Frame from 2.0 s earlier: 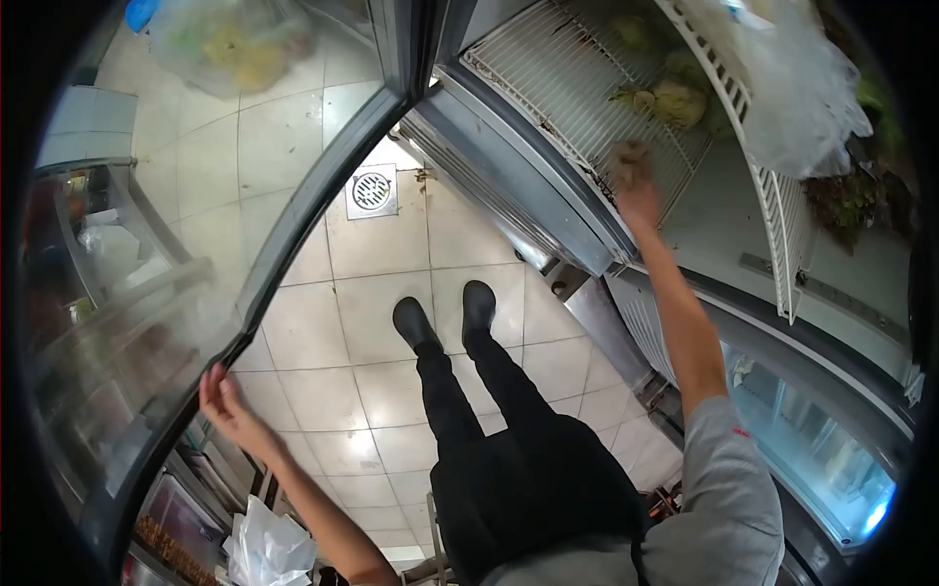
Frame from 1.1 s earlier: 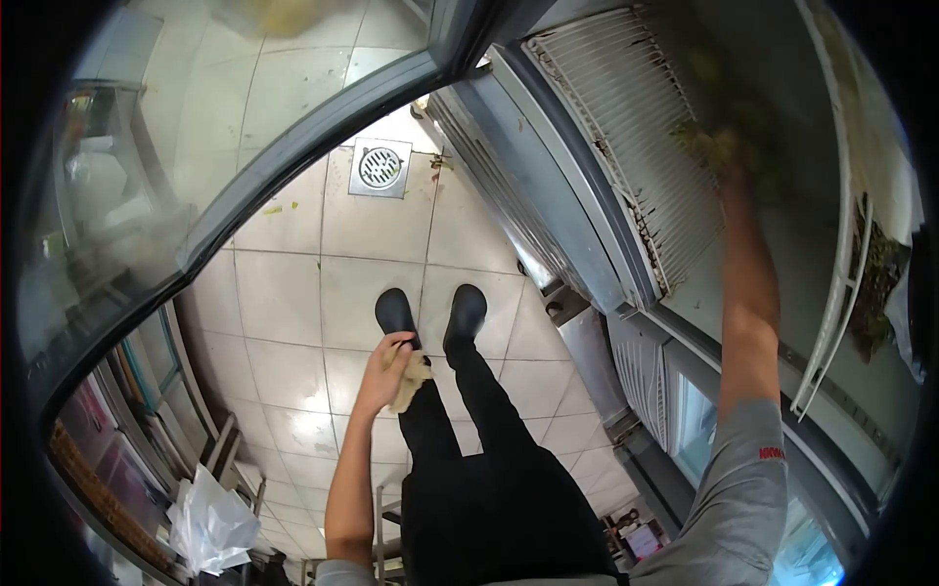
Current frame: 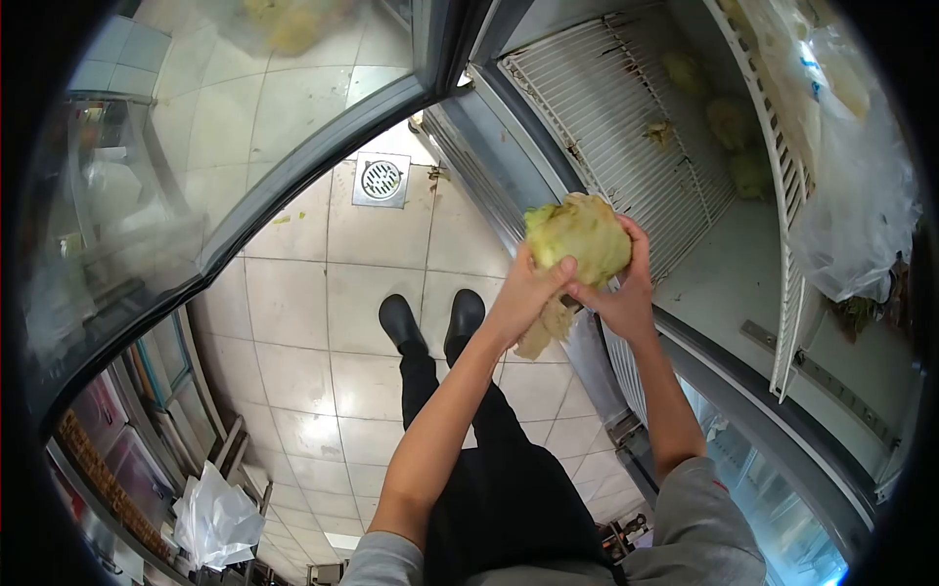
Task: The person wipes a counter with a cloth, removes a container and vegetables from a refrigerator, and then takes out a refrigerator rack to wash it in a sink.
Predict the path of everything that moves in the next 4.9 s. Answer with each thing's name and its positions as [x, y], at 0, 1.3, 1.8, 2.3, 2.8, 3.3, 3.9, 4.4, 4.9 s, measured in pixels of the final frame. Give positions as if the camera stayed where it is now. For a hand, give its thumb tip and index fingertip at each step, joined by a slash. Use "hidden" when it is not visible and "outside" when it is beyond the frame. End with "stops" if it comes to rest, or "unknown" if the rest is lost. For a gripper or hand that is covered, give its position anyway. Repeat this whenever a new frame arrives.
beige cleaning cloth: [547, 322] [438, 409] outside outside outside outside outside outside outside
large yellowish lettuce head: [578, 242] [406, 369] outside outside outside outside outside outside outside
small green lettuce head: [681, 70] [629, 128] [319, 570] outside outside outside outside outside outside
left hand: [570, 253]/[556, 234] [415, 374]/[415, 336] [320, 585]/[326, 564] outside outside outside outside outside outside
right hand: [586, 264]/[623, 211] [612, 144]/[652, 118] outside/[295, 566] outside outside outside outside outside outside

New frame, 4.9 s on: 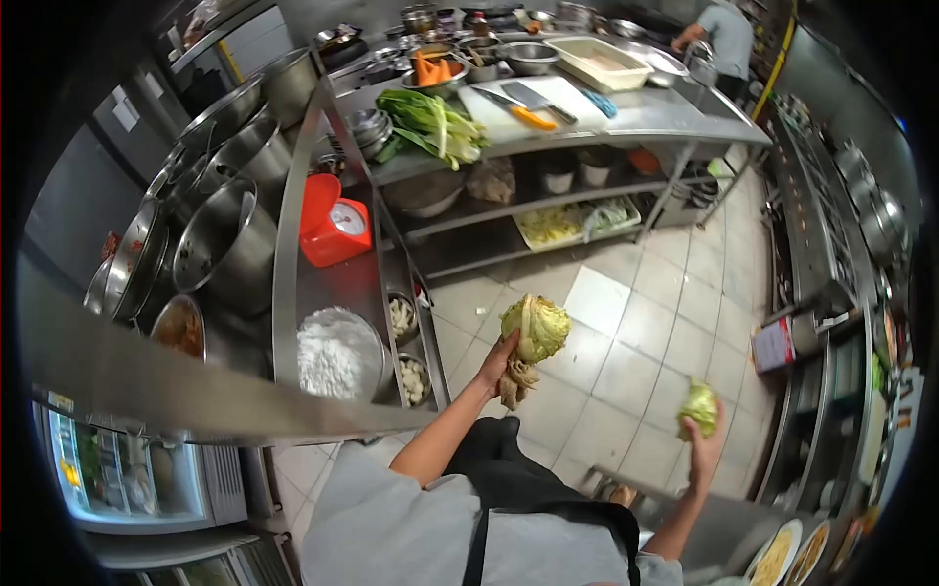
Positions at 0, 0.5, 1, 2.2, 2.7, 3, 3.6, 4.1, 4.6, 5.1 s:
beige cleaning cloth: [516, 382] [451, 337] [487, 190] [499, 272] [476, 479] [451, 551] outside outside outside [277, 581]
large yellowish lettuce head: [536, 327] [418, 243] [484, 82] [472, 72] [500, 126] hidden hidden hidden hidden hidden
small green lettuce head: [698, 409] [478, 229] [509, 90] hidden hidden hidden hidden hidden hidden hidden
left hand: [516, 330]/[528, 328] [418, 300]/[434, 299] [454, 159]/[461, 166] [502, 240]/[486, 242] [446, 498]/[448, 477] [444, 567]/[439, 548] outside outside outside [276, 585]/[278, 584]
right hand: [687, 420]/[717, 399] [484, 248]/[487, 205] [504, 102]/[514, 79] [480, 109]/[478, 89] [481, 465]/[459, 468] [430, 557]/[427, 558] outside outside [229, 582]/[227, 581] [202, 559]/[202, 557]

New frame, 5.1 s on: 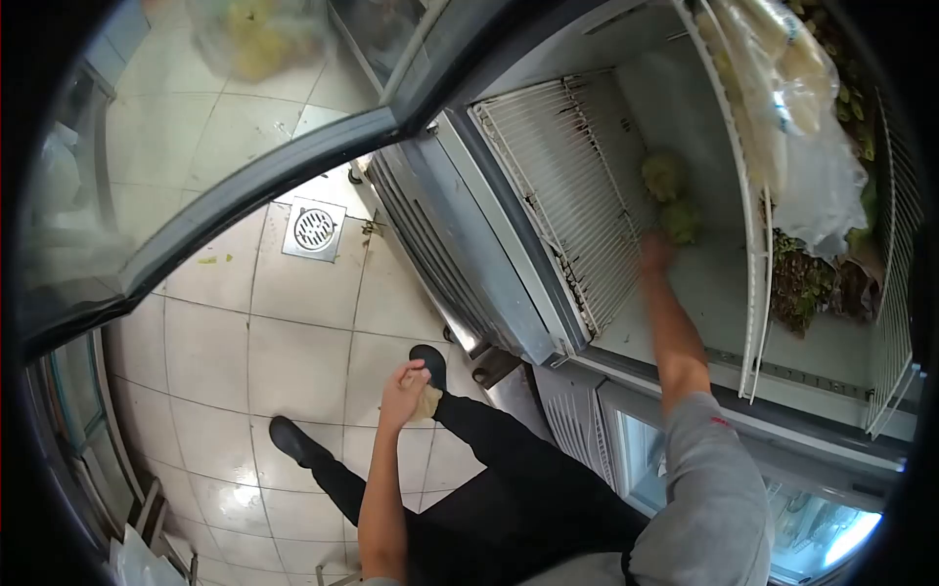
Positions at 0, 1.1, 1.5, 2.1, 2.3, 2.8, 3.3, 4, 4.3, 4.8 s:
beige cleaning cloth: [425, 400] [565, 277] [530, 263] [417, 460] [391, 541] outside hidden hidden hidden hidden
large bright green lettuce head: [679, 221] [679, 212] [557, 184] [425, 384] [371, 463] outside hidden hidden hidden hidden
medium pale green lettuce head: [663, 176] [663, 176] [663, 176] [655, 170] [653, 168] outside hidden hidden hidden hidden
left hand: [428, 370]/[425, 362] [563, 243]/[562, 238] [540, 195]/[533, 198] [396, 440]/[405, 407] [355, 528]/[365, 491] unknown
right hand: [643, 223]/[642, 222] [669, 195]/[697, 203] [602, 167]/[600, 135] [634, 172]/[647, 155] [635, 166]/[653, 152] unknown

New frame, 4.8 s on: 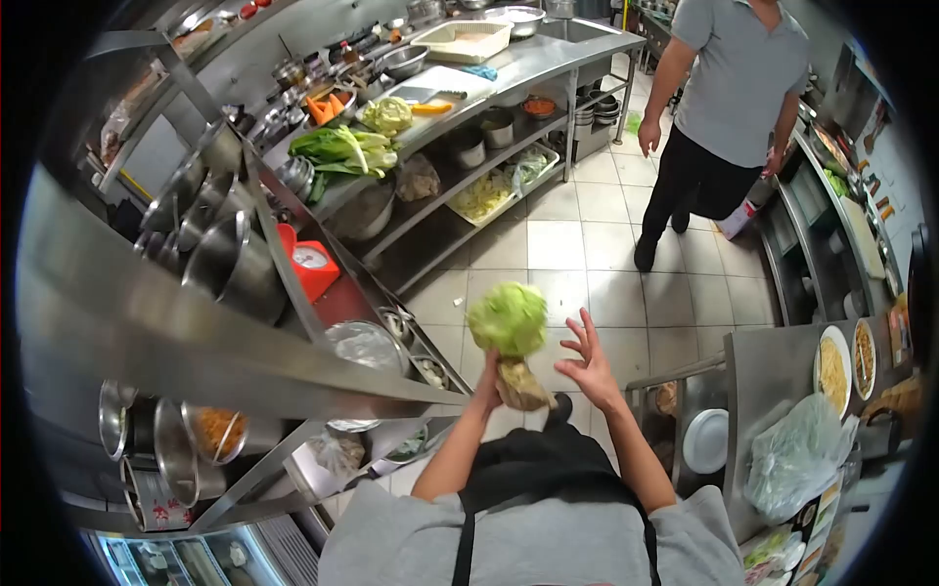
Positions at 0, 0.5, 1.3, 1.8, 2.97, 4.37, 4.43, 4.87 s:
beige cleaning cloth: [522, 385] [452, 223] [405, 154] [661, 470] outside outside outside [317, 584]
large bright green lettuce head: [508, 318] [415, 179] [375, 128] hidden hidden hidden hidden hidden
left hand: [490, 341]/[516, 341] [412, 190]/[431, 189] [398, 134]/[401, 137] [669, 459]/[672, 466] outside outside outside outside
right hand: [558, 364]/[582, 311] [621, 302]/[624, 295] [613, 316]/[623, 314] [654, 464]/[659, 462] unknown

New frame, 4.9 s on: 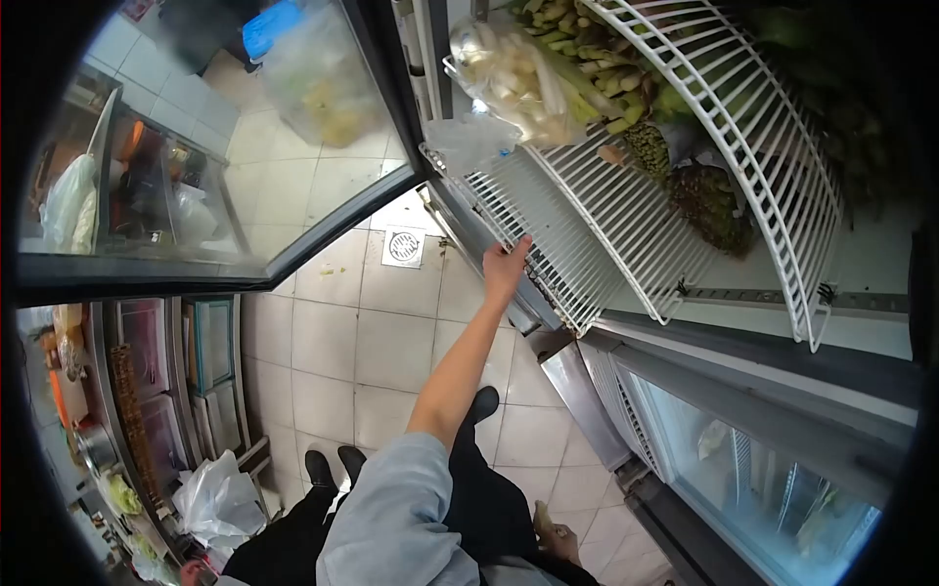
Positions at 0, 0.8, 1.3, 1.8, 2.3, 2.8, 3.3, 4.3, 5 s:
beige cleaning cloth: [544, 524] [558, 500] [421, 394] [354, 384] [398, 389] [376, 417] [377, 426] [337, 517] [359, 484]
white wire refrigerator rack: [536, 234] [456, 277] [375, 422] [260, 468] [226, 519] [221, 526] [249, 562] [326, 498] [361, 464]
left hand: [527, 240]/[525, 242] [424, 336]/[412, 298] [355, 514]/[339, 472] [289, 560]/[258, 525] outside outside outside [302, 508]/[296, 491] [329, 474]/[338, 457]
right hand: [546, 527]/[547, 528] [563, 496]/[563, 493] [428, 428]/[429, 405] [368, 422]/[367, 399] [384, 399]/[385, 381] [358, 409]/[365, 400] [358, 430]/[367, 421] [324, 519]/[328, 504] [350, 495]/[338, 474]

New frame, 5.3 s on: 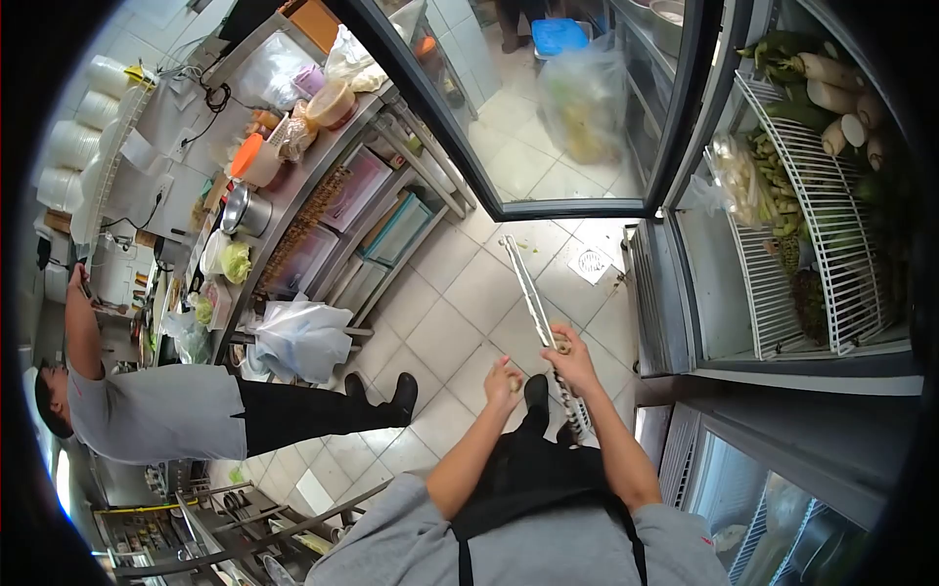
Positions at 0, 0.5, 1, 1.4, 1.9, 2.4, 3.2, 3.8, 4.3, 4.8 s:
glass refrigerator door: [550, 88] [550, 88] [550, 88] outside [720, 157] [720, 157] [720, 157] [859, 159] [822, 55] [679, 19]
white wire refrigerator rack: [549, 337] [573, 369] [587, 408] [547, 361] [504, 354] [558, 375] [600, 391] [629, 402] [592, 481] [570, 487]
small lettuce leaf scraps: [515, 384] [406, 363] [418, 285] [430, 222] [446, 150] [506, 116] hidden hidden hidden hidden
left hand: [496, 356]/[507, 355] [394, 340]/[403, 337] [390, 85]/[394, 69] [393, 94]/[408, 93] [447, 137]/[462, 134] [511, 101]/[515, 109] [564, 210]/[566, 217] [530, 413]/[537, 440] [592, 438]/[625, 435] [583, 435]/[598, 436]
right hand: [547, 348]/[554, 325] [582, 395]/[585, 383] [580, 445]/[590, 444] [540, 418]/[553, 421] [538, 353]/[549, 355] [590, 371]/[600, 377] [566, 379]/[575, 390] [566, 447]/[574, 451] [560, 502]/[568, 499] [529, 511]/[537, 507]

